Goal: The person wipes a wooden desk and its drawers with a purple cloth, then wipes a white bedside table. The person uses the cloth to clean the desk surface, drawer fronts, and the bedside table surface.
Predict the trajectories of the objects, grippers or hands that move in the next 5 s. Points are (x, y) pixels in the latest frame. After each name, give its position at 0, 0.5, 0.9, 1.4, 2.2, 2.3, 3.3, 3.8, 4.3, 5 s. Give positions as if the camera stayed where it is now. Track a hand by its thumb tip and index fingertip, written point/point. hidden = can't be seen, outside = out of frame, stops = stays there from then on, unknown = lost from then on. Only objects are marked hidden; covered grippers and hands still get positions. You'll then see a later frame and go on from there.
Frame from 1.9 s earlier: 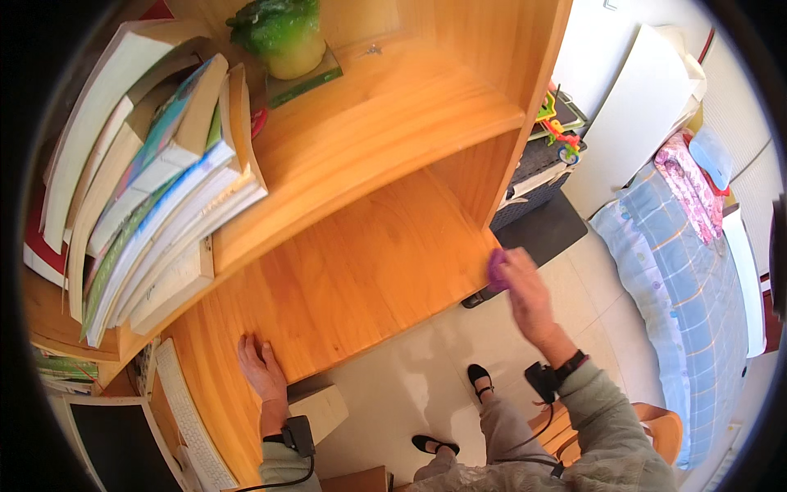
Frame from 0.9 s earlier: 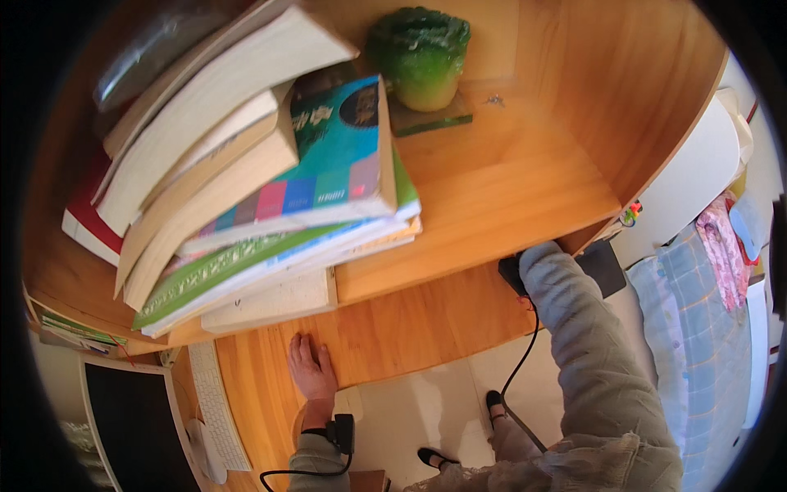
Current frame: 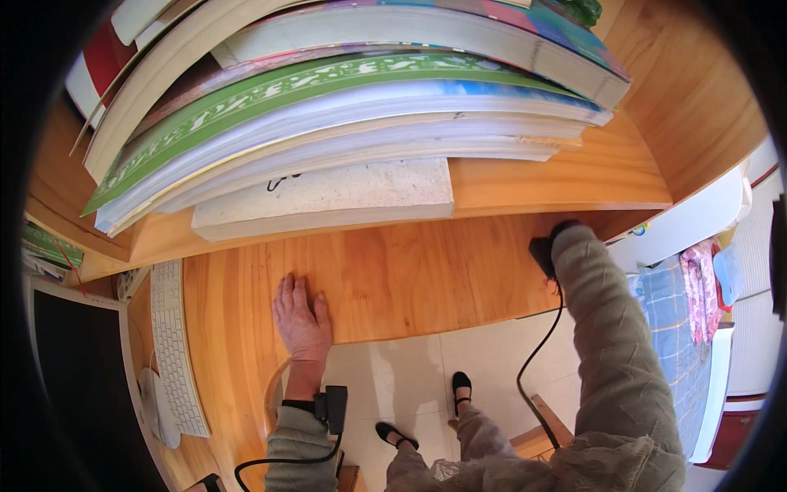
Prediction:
purple cloth: (544, 256) (541, 240) (432, 241) (268, 247) (249, 288) (254, 287) (286, 335) (567, 292) (525, 152) (623, 360)
left hand: (318, 296)/(300, 280) (321, 297)/(302, 279) (325, 296)/(305, 279) (332, 298)/(313, 280) (332, 296)/(315, 276) (332, 296)/(315, 277) (254, 394)/(238, 376) (331, 295)/(310, 281) (323, 299)/(301, 284) (408, 304)/(407, 298)
right hand: (528, 179)/(530, 174) (545, 247)/(547, 237) (469, 194)/(474, 184) (280, 239)/(276, 224) (265, 282)/(257, 282) (263, 287)/(254, 286) (307, 345)/(292, 329) (569, 304)/(567, 280) (553, 193)/(542, 150) (624, 370)/(625, 357)

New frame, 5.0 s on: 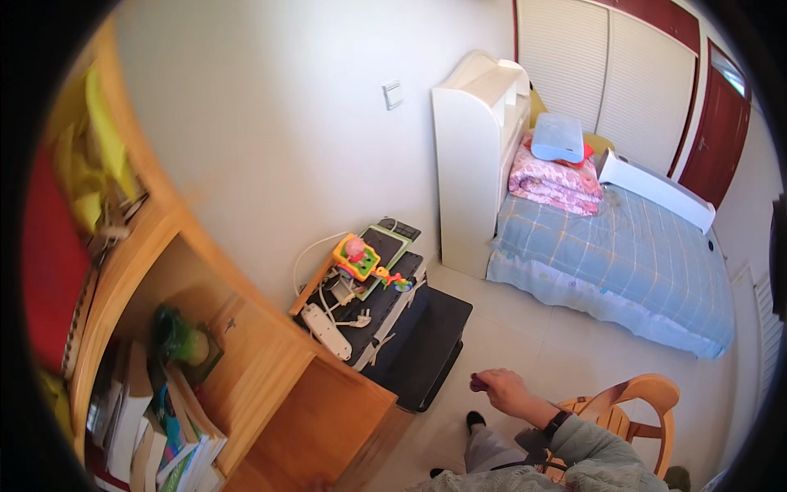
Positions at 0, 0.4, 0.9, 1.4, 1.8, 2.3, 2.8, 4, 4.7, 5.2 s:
purple cloth: (477, 384) (516, 362) (532, 354) (535, 264) (531, 199) (468, 95) (438, 90) (485, 96) (475, 91) (468, 88)
left hand: (317, 478)/(321, 472) (400, 422)/(396, 413) (431, 385)/(432, 379) (452, 332)/(448, 330) (477, 308)/(471, 309) (448, 270)/(442, 271) (471, 261)/(466, 266) (468, 89)/(465, 81) (461, 93)/(458, 83) (460, 98)/(459, 91)
right hand: (487, 387)/(477, 381) (524, 366)/(519, 363) (537, 358)/(532, 355) (541, 321)/(536, 320) (537, 203)/(531, 197) (478, 98)/(469, 90) (446, 92)/(438, 89) (493, 99)/(484, 94) (454, 110)/(448, 110) (476, 90)/(468, 89)

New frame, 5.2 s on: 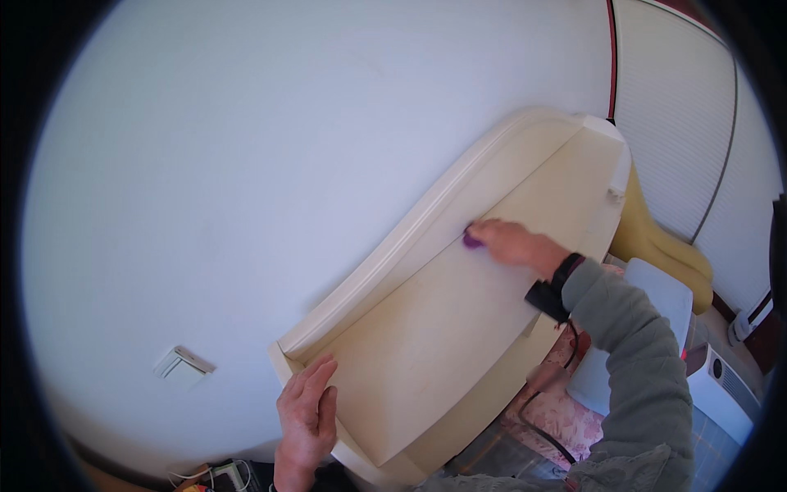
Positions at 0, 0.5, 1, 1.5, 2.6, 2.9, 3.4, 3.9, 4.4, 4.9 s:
purple cloth: (472, 236) (568, 193) (465, 334) (450, 179) (472, 155) (519, 113) (543, 134) (518, 141) (459, 162) (511, 140)
left hand: (329, 391)/(333, 366) (320, 397)/(325, 376) (319, 399)/(325, 380) (324, 402)/(329, 385) (312, 411)/(318, 397) (303, 415)/(312, 400) (304, 418)/(315, 403) (362, 318)/(371, 303) (409, 208)/(416, 191) (401, 207)/(409, 189)
right hand: (489, 243)/(472, 235) (575, 196)/(569, 191) (491, 335)/(461, 324) (472, 183)/(448, 169) (492, 159)/(472, 143) (532, 121)/(519, 105) (544, 130)/(550, 123) (518, 138)/(524, 129) (469, 171)/(463, 155) (509, 146)/(503, 142)

